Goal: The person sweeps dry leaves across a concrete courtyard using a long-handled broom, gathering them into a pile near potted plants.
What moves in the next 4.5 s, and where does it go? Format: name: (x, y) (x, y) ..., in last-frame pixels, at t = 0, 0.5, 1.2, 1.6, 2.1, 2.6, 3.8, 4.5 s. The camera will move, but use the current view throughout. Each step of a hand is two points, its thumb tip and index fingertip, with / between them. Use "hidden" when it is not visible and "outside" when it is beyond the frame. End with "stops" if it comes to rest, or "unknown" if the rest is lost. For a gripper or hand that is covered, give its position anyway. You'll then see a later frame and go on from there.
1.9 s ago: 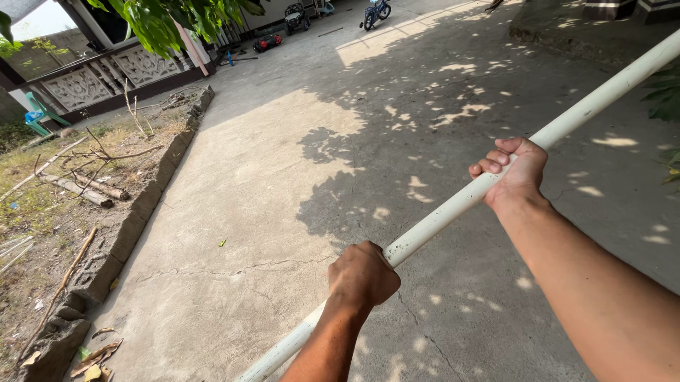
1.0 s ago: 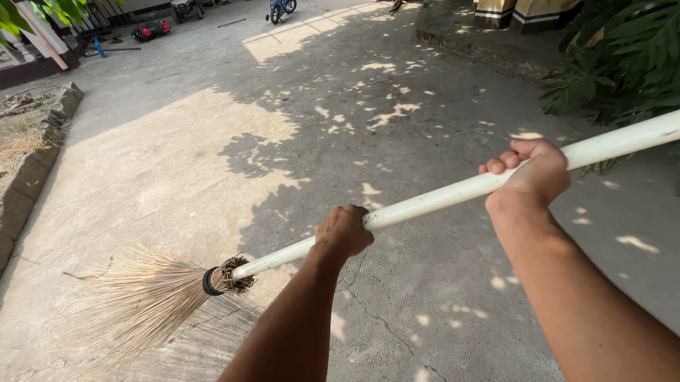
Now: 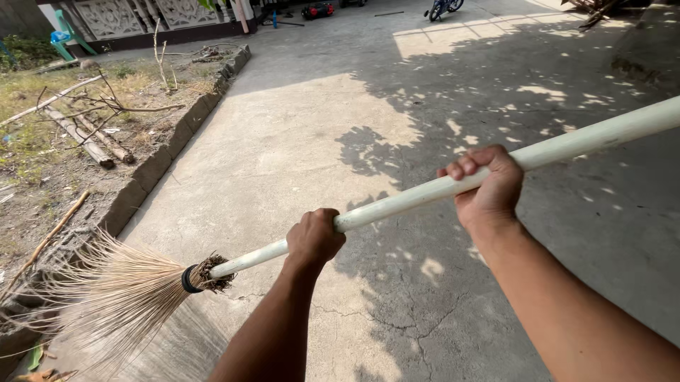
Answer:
stick broom with long white handle: (356, 219) (287, 253) (447, 244) (552, 268) (594, 326) outside outside outside
left hand: (337, 232)/(340, 227) (264, 281)/(258, 277) (394, 275)/(395, 267) (487, 287)/(486, 282) (527, 354)/(527, 345) outside outside outside
right hand: (471, 159)/(483, 165) (353, 183)/(358, 183) (555, 171)/(564, 185) outside outside (573, 362)/(586, 373) outside outside

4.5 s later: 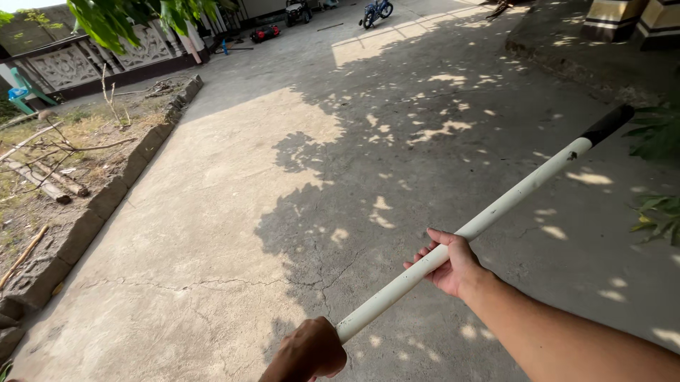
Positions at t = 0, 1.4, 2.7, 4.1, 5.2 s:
stick broom with long white handle: (356, 320) outside hidden hidden hidden
left hand: (320, 361)/(319, 353) outside unknown

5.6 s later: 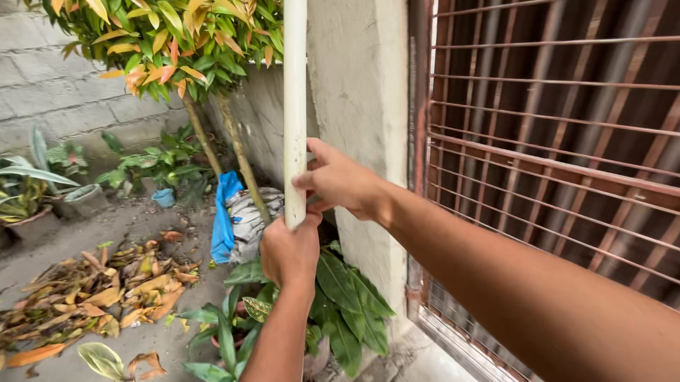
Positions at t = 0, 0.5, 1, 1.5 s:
stick broom with long white handle: (295, 180) (335, 106) (361, 134) (374, 207)
left hand: (314, 216)/(305, 217) (347, 124)/(334, 132) (384, 168)/(358, 164) (300, 298)/(259, 291)
right hand: (294, 178)/(290, 146) (326, 89)/(320, 70) (356, 114)/(360, 87) (291, 257)/(274, 218)

